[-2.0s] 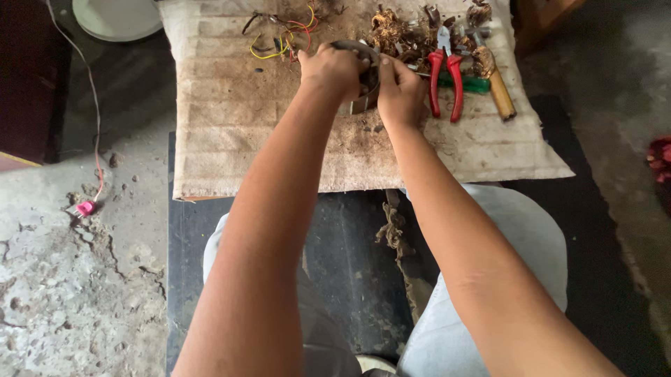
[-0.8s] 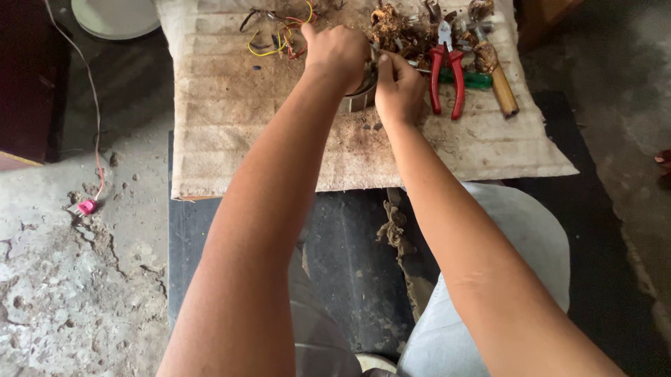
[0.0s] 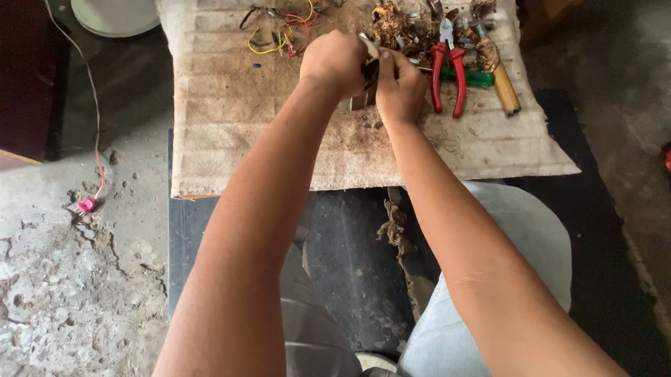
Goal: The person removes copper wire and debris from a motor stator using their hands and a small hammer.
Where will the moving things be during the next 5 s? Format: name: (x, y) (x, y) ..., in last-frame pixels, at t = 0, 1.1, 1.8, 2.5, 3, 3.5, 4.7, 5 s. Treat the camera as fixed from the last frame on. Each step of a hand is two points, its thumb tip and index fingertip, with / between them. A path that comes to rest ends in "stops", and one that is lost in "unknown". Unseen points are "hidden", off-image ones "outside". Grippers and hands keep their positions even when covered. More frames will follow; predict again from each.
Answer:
round metal motor stator housing: (362, 73) (354, 65) (356, 74) (352, 68) stops
grey-brown sandpaper strip: (370, 47) (370, 46) (371, 49) (371, 74) (375, 68) hidden (374, 75) (372, 76)
left hand: (351, 78)/(354, 72) (360, 67)/(371, 64) (345, 80)/(364, 76) (372, 127)/(363, 82) (381, 132)/(371, 86) (370, 83)/(370, 70) (360, 137)/(365, 85) (359, 138)/(367, 91)

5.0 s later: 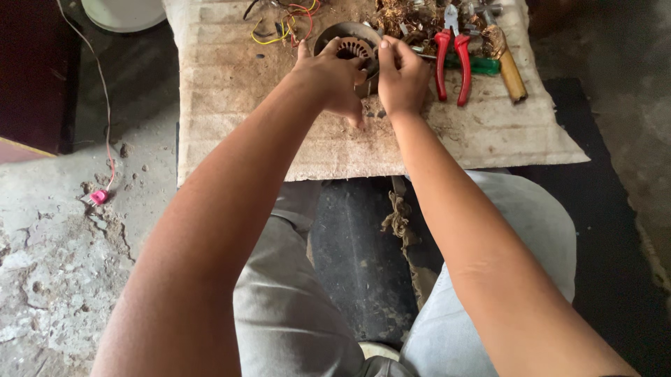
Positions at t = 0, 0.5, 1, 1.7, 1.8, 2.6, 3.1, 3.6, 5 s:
left hand: (358, 129)/(368, 81) (372, 126)/(375, 58) (352, 110)/(356, 80) (344, 104)/(356, 85) (347, 108)/(364, 65) (362, 124)/(360, 75) (372, 128)/(369, 55) (369, 126)/(359, 84) (364, 121)/(365, 30)
right hand: (384, 41)/(376, 42) (382, 46)/(380, 43) (385, 43)/(376, 47) (382, 44)/(380, 38) (380, 45)/(382, 35) (381, 49)/(385, 37) (382, 56)/(383, 45) (381, 53)/(385, 40) (388, 54)/(387, 39)

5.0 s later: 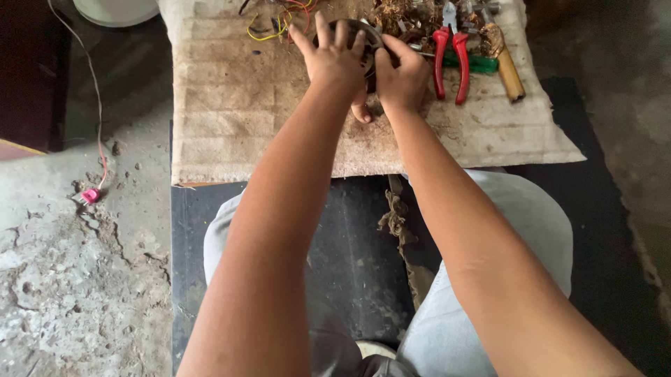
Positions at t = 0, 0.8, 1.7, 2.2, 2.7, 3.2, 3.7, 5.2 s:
grey-brown sandpaper strip: hidden hidden (375, 55) (373, 57) (369, 50) (391, 41) (395, 54) (370, 51)
left hand: (361, 119)/(362, 28) (370, 122)/(368, 35) (379, 123)/(362, 85) (392, 138)/(367, 63) (386, 128)/(365, 65) (354, 106)/(306, 18) (356, 101)/(304, 60) (335, 90)/(298, 42)
right hand: (385, 52)/(385, 37) (382, 48)/(387, 34) (380, 46)/(383, 37) (383, 49)/(385, 40) (385, 45)/(379, 48) (411, 41)/(410, 37) (410, 37)/(416, 31) (335, 93)/(354, 55)

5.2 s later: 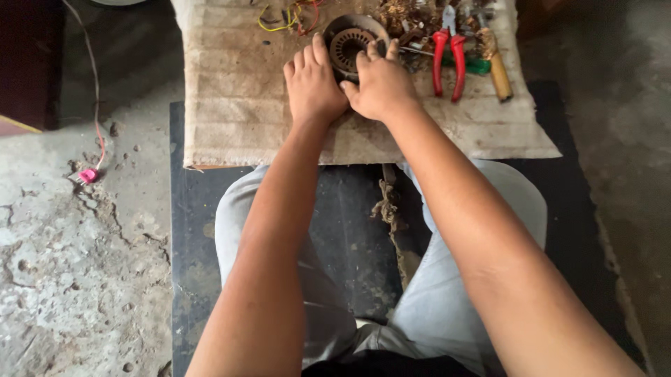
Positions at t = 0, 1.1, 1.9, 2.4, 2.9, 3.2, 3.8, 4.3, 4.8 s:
round metal motor stator housing: (354, 49) (350, 56) (358, 56) (356, 55) (358, 61) stops
grey-brown sandpaper strip: (381, 48) (377, 54) hidden hidden (383, 62) (378, 58) (396, 46) (374, 51) (366, 79)
left hand: (345, 83)/(313, 34) (352, 99)/(306, 33) (357, 95)/(318, 41) (359, 111)/(315, 28) (369, 110)/(316, 33) stops
right hand: (345, 86)/(365, 50) (360, 92)/(355, 58) (367, 100)/(355, 45) (376, 100)/(367, 51) (382, 113)/(366, 61) (371, 101)/(363, 49) (395, 46)/(396, 29) (377, 50)/(371, 37) (368, 70)/(363, 67)

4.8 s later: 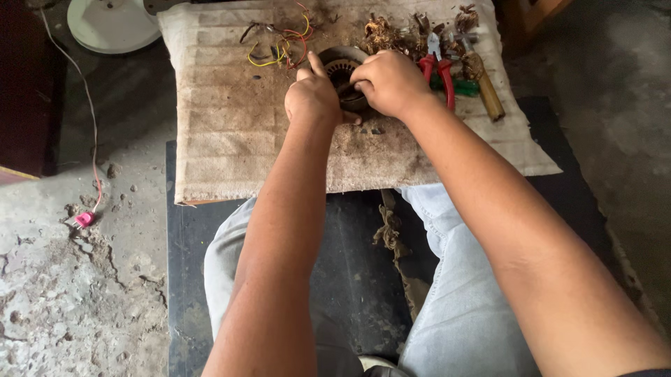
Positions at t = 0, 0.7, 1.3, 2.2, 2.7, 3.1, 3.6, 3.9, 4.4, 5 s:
small wooden-handled hammer: (482, 80) (482, 80) (478, 60) (468, 27) (400, 61) (385, 69) (371, 71) stops
grey-brown sandpaper strip: (354, 90) (352, 85) (413, 104) stops
right hand: (357, 84)/(352, 81) (358, 83)/(356, 75) (468, 64)/(486, 45) (443, 58)/(453, 60) (403, 93)/(422, 83) (392, 100)/(405, 91) (381, 106)/(392, 92) (382, 105)/(395, 91) (374, 115)/(388, 107) (379, 111)/(396, 105)

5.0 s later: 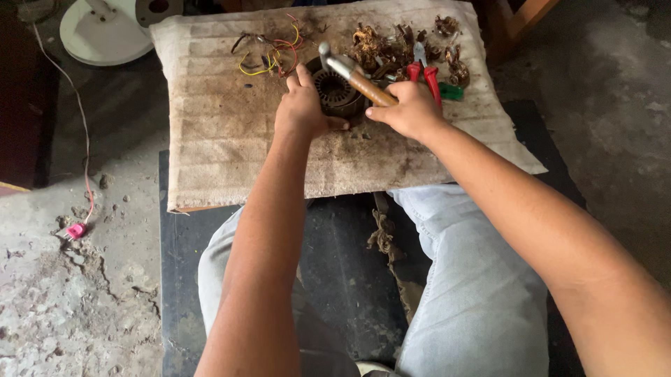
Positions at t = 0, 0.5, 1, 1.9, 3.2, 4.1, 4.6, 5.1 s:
small wooden-handled hammer: (359, 81) (381, 63) (395, 44) (348, 61) (473, 70) stops
grey-brown sandpaper strip: (396, 105) (396, 105) (396, 105) hidden (388, 92) (341, 97) stops
right hand: (369, 116)/(386, 110) (385, 99)/(396, 101) (397, 82)/(410, 85) (357, 99)/(362, 96) (384, 106)/(397, 105) (365, 104)/(344, 98) (360, 111)/(345, 100) (363, 112)/(345, 102)

